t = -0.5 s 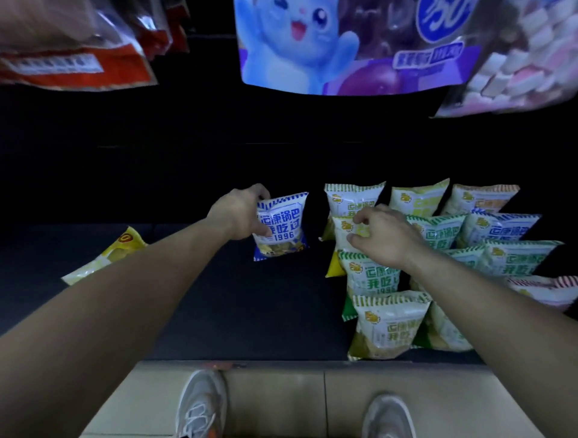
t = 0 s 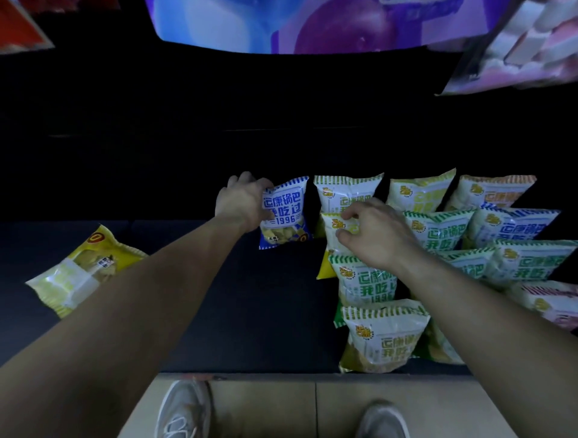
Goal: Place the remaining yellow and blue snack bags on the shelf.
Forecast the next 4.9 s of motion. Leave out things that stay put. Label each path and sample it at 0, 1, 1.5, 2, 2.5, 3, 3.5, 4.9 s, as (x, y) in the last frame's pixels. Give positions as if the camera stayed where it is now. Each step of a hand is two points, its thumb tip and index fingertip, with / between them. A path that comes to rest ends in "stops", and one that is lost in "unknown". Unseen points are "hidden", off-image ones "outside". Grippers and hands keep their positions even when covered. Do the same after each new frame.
yellow and white snack bag: (83, 271) (83, 271) (83, 271) (67, 282) (102, 301) (78, 282) (239, 272) (294, 247)
left hand: (271, 214)/(269, 182) (163, 241)/(157, 191) outside (5, 321)/outside (19, 323)/(3, 294) (34, 323)/(48, 261) (230, 299)/(215, 230) (288, 254)/(285, 213)
right hand: (336, 227)/(343, 212) (268, 231)/(278, 204) (63, 301)/(89, 263) (71, 284)/(57, 250) (77, 329)/(106, 264) (47, 339)/(104, 250) (294, 268)/(311, 212) (360, 255)/(367, 214)

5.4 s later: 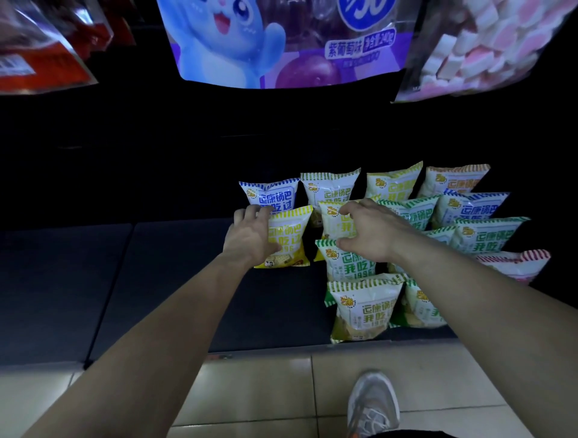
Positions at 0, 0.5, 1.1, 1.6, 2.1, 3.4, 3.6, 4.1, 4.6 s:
left hand: (281, 245)/(269, 203) (279, 236)/(247, 186) (294, 232)/(264, 188) (285, 234)/(272, 212) (285, 230)/(272, 215) (392, 325)/(376, 260) (382, 325)/(376, 272) (381, 325)/(384, 268) (447, 322)/(438, 255)
right hand: (335, 240)/(341, 204) (322, 255)/(325, 220) (319, 256)/(321, 225) (322, 252)/(324, 221) (323, 252)/(326, 220) (468, 336)/(467, 267) (444, 329)/(441, 267) (449, 320)/(439, 264) (494, 309)/(506, 245)

